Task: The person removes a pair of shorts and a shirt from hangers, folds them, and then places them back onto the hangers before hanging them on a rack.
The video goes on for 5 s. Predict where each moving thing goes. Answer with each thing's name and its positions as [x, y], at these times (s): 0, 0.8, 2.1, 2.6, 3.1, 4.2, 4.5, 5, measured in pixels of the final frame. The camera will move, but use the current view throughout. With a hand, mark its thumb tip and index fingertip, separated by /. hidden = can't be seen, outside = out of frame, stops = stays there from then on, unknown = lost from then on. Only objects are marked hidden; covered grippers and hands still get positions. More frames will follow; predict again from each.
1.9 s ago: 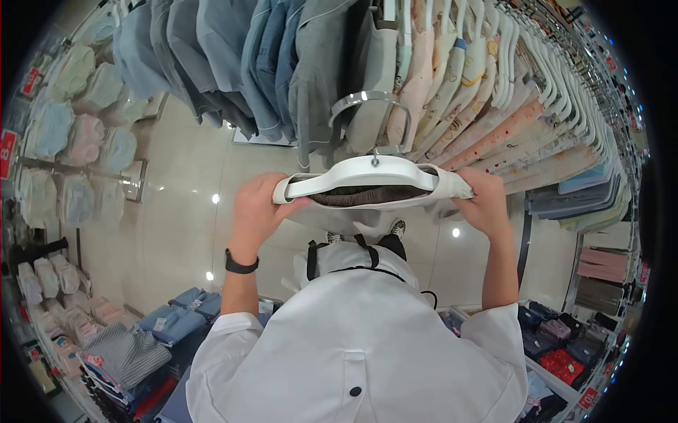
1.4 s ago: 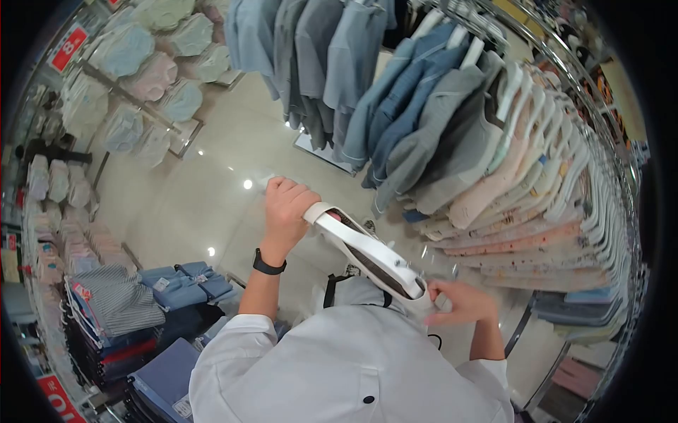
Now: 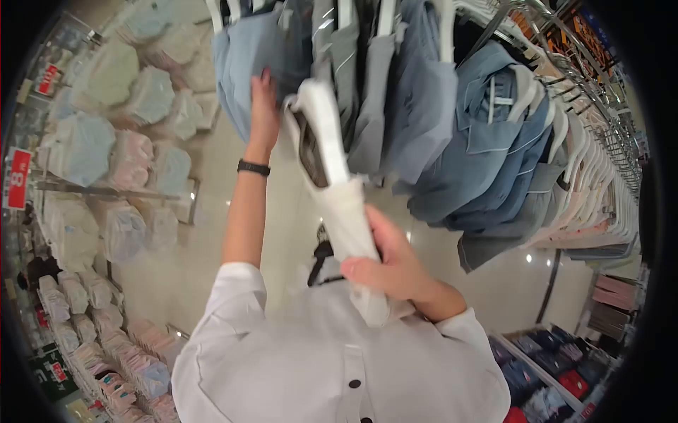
cream T-shirt: [344, 217] [282, 98] [299, 95] stops
white plastic hanger: [321, 116] outside outside stops
gray pajama set with white piping: [371, 111] [371, 111] [396, 179] [423, 290] [428, 317] [446, 290] [463, 291] [463, 317]
white plastic hanger: [387, 16] [387, 16] [459, 59] [457, 267] [470, 330] [479, 337] [489, 344] [497, 361]
left hand: [251, 86]/[270, 78] [284, 131]/[306, 129] [280, 157]/[246, 127] [390, 226]/[408, 207] [414, 301]/[420, 288] [464, 279]/[478, 275] [472, 280]/[478, 273] [478, 324]/[484, 318]
right hand: [344, 267]/[334, 216] [251, 36]/[266, 35] [404, 231]/[426, 198] [458, 365]/[468, 353] [474, 374]/[479, 364] [470, 345]/[482, 335] [485, 359]/[499, 348] [493, 374]/[505, 362]

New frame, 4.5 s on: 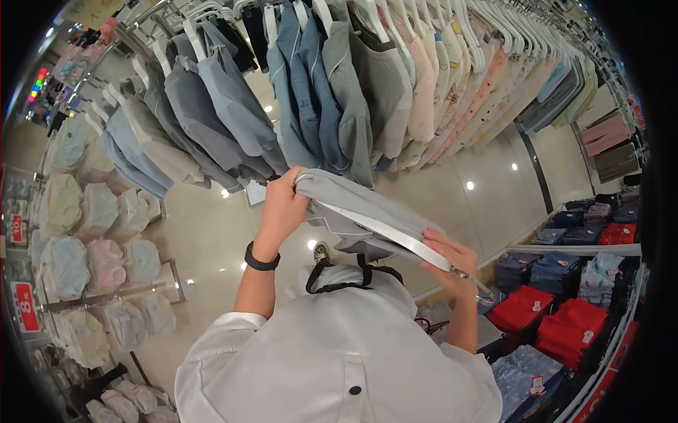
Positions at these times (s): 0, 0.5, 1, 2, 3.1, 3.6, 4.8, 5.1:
gray pajama set with white piping: [366, 211] [404, 238] [406, 246] [313, 237] [345, 231] [347, 241] [347, 240] [335, 235]
white plastic hanger: [408, 241] [462, 257] [456, 200] [437, 257] [433, 256] [424, 243] [393, 218] [412, 232]
left hand: [307, 184]/[311, 175] [353, 223]/[362, 214] [384, 244]/[389, 229] [306, 215]/[309, 216] [326, 235]/[330, 222] [346, 242]/[347, 228] [349, 216]/[327, 196] [363, 240]/[338, 211]
right hand: [421, 262]/[428, 240] [464, 276]/[469, 255] [478, 264]/[469, 235] [485, 289]/[486, 261] [425, 270]/[425, 254] [380, 257]/[385, 233] [431, 275]/[438, 270] [376, 230]/[383, 208]

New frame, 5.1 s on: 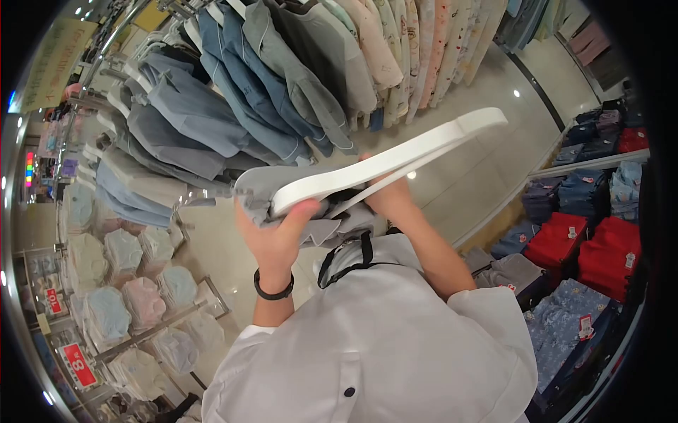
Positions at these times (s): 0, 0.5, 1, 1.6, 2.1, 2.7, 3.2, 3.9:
gray pajama set with white piping: [312, 206] [352, 189] [351, 190] [380, 183] [367, 188] [349, 208] [361, 165] [370, 202]
white plastic hanger: [344, 178] [332, 197] [338, 157] [302, 216] [293, 201] [318, 200] [431, 123] [387, 196]
left hand: [314, 203]/[279, 181] [298, 232]/[281, 212] [299, 226]/[287, 194] [314, 227]/[307, 204] [301, 209]/[288, 199] [310, 222]/[296, 178] [243, 202]/[237, 192] [316, 205]/[306, 162]
right hand: [364, 190]/[364, 164] [422, 140]/[433, 121] [425, 137]/[432, 104] [480, 127]/[503, 107] [468, 162]/[491, 146] [409, 192]/[388, 169] [468, 174]/[471, 145] [462, 177]/[456, 160]

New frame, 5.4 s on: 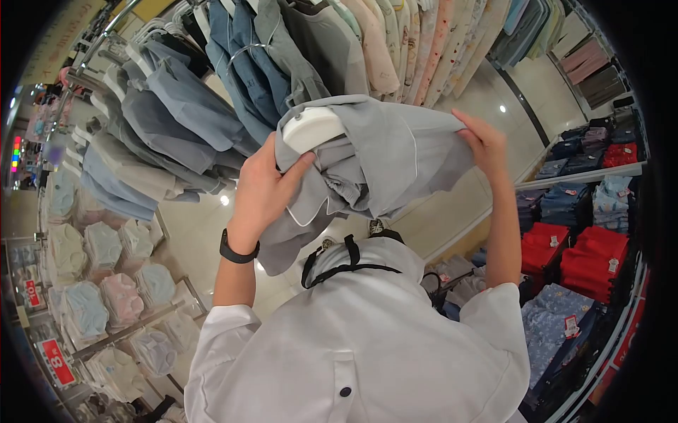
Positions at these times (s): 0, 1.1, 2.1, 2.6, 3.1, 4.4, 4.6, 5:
gray pajama set with white piping: [366, 164] [330, 175] [346, 179] [335, 153] [351, 146] [391, 137] [399, 120] [408, 105]
white plastic hanger: [312, 129] [323, 138] [349, 118] [367, 77] [407, 87] [393, 52] [392, 39] [410, 28]
left hand: [311, 155]/[298, 130] [328, 176]/[318, 153] [275, 200]/[261, 173] [294, 178]/[291, 174] [293, 212]/[294, 217] [303, 121]/[285, 93] [309, 140]/[282, 118] [307, 143]/[280, 124]
right hand: [461, 129]/[459, 115] [375, 145]/[389, 132] [423, 147]/[428, 116] [434, 139]/[434, 114] [460, 141]/[464, 126] [465, 168]/[454, 130] [474, 156]/[459, 120] [483, 147]/[455, 111]

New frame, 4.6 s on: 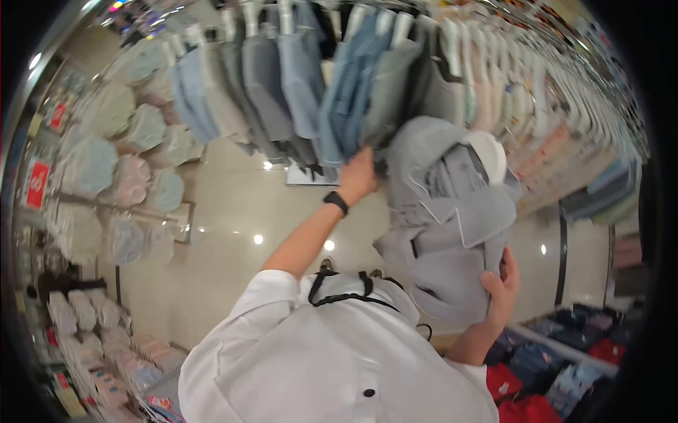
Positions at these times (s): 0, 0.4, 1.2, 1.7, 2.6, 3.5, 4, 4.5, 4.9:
gray pajama set with white piping: [450, 217] [458, 213] [465, 237] [456, 214] [416, 107] [406, 108] stops
white plastic hanger: [487, 153] [502, 155] [498, 190] [494, 147] [420, 28] stops
beige T-shirt with chest patch: [438, 90] [438, 90] [438, 90] [438, 90] [438, 90] [438, 90] [439, 111] [469, 117] [478, 109]
white plastic hanger: [451, 48] [451, 48] [451, 48] [451, 48] [451, 48] [451, 48] [442, 41] [479, 37] [496, 45]
left hand: [374, 177]/[366, 144] [371, 177]/[361, 147] [371, 169]/[364, 172] [336, 166]/[337, 168] [351, 120]/[330, 100] [392, 138]/[390, 119] [424, 116]/[428, 91] [402, 111]/[407, 83] [399, 117]/[389, 83]
right hand: [485, 276]/[495, 242] [496, 275]/[496, 233] [485, 308]/[491, 269] [483, 269]/[492, 228] [414, 96]/[431, 75] [395, 163]/[404, 153] [437, 103]/[450, 99] [500, 107]/[504, 97] [533, 116]/[548, 113]

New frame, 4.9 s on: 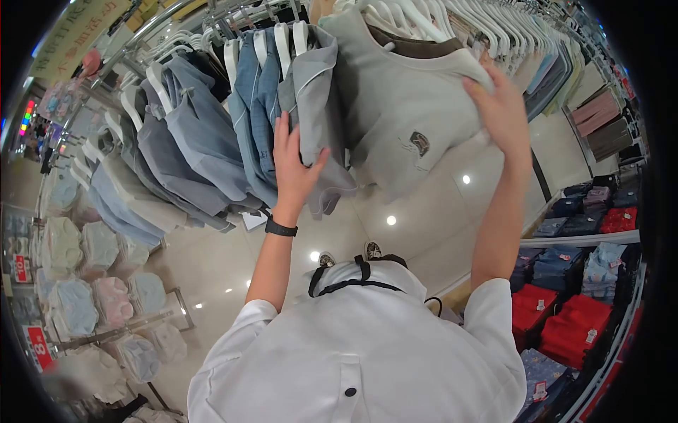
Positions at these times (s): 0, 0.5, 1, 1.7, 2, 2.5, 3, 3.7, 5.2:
beige T-shirt with chest patch: [408, 111] [462, 176] [506, 241] [472, 251] [470, 258] [477, 251] [471, 242] [437, 271] [489, 253]
white plastic hanger: [397, 16] [506, 75] [507, 167] [492, 223] [493, 221] [492, 230] [482, 230] [473, 257] [505, 262]
left hand: [323, 148]/[297, 118] [347, 221]/[337, 213] [462, 183]/[448, 152] [454, 248]/[432, 232] [457, 245]/[448, 229] [444, 235]/[428, 207] [423, 228]/[419, 205] [389, 249]/[386, 239] [423, 267]/[426, 264]
right hand: [468, 83]/[481, 68] [557, 201]/[555, 187] [552, 248]/[554, 241] [491, 249]/[486, 234] [498, 255]/[492, 246] [497, 258]/[492, 250] [493, 255]/[495, 250] [482, 264]/[478, 252] [515, 261]/[513, 253]

